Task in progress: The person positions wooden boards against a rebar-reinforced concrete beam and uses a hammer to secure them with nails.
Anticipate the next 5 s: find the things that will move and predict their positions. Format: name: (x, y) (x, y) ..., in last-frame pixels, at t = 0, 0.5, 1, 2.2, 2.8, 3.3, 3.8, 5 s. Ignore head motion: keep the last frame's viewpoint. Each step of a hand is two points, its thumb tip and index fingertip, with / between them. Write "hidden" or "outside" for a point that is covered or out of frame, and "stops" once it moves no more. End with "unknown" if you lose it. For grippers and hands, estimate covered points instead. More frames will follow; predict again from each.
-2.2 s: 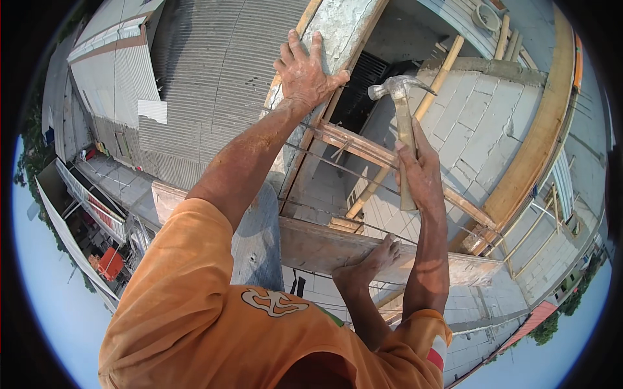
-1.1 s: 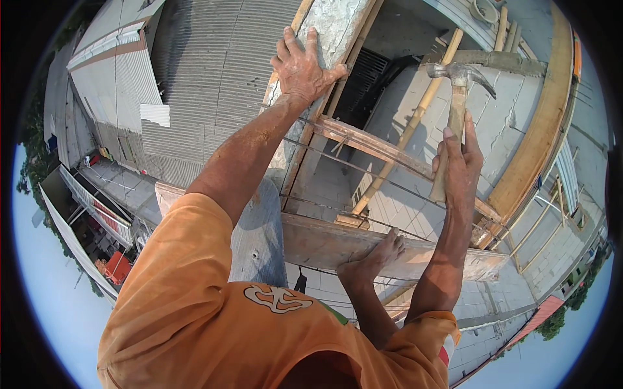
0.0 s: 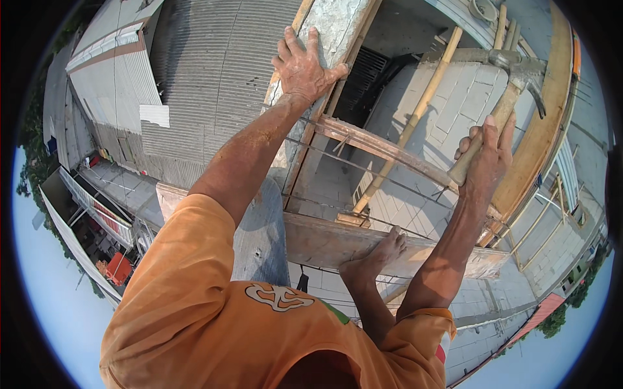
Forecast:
claw hammer with wooden handle: (499, 113) (488, 111) (466, 114) (444, 216) (369, 179) (346, 168) (354, 173) (369, 218)
left hand: (345, 68)/(312, 31) (341, 67)/(311, 30) (334, 63)/(304, 27) (333, 59)/(301, 22) (332, 64)/(301, 23) (331, 66)/(299, 25) (331, 66)/(299, 25) (336, 61)/(300, 21)
right hand: (479, 122)/(492, 112) (466, 127)/(478, 113) (448, 124)/(463, 107) (438, 257)/(436, 219) (374, 181)/(366, 178) (350, 171)/(344, 175) (358, 174)/(350, 176) (369, 227)/(364, 222)

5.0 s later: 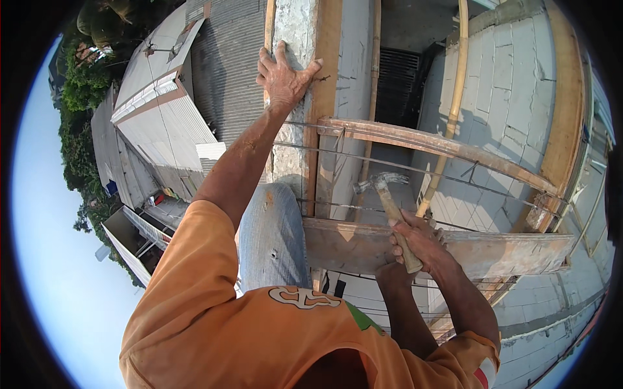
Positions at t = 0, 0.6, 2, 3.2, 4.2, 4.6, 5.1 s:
claw hammer with wooden handle: (393, 213) (464, 143) (388, 100) (505, 270) (390, 174) (386, 172) (390, 211)
right hand: (391, 223)/(390, 219) (473, 189)/(466, 147) (395, 112)/(399, 111) (477, 289)/(497, 271) (381, 170)/(383, 171) (379, 176)/(380, 174) (382, 229)/(392, 212)

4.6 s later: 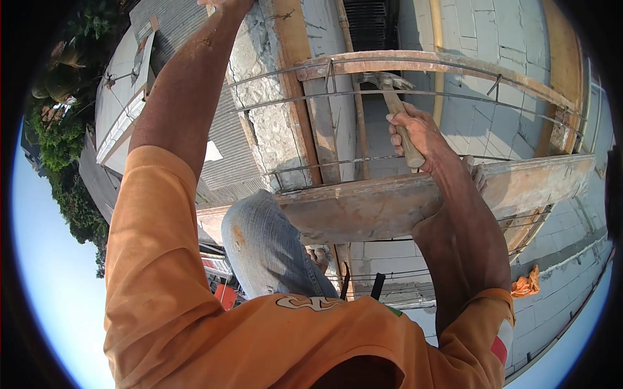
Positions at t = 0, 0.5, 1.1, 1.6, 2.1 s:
claw hammer with wooden handle: (397, 112) (416, 160) (514, 275) (472, 242) (468, 236)
right hand: (390, 118)/(390, 116) (414, 184)/(417, 160) (495, 291)/(517, 275) (447, 254)/(470, 249) (447, 247)/(461, 242)

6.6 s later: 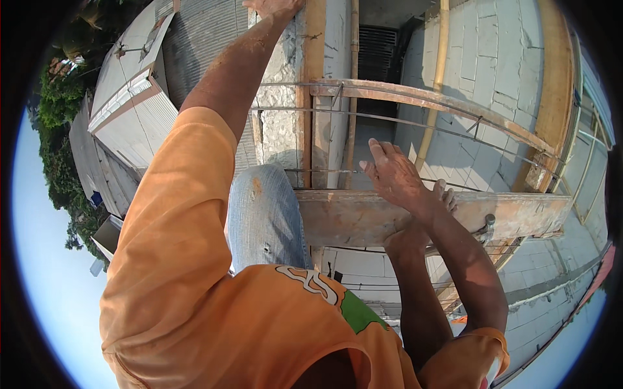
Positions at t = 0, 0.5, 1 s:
right hand: (362, 170)/(375, 139) (309, 135)/(327, 120) (322, 122)/(340, 116)

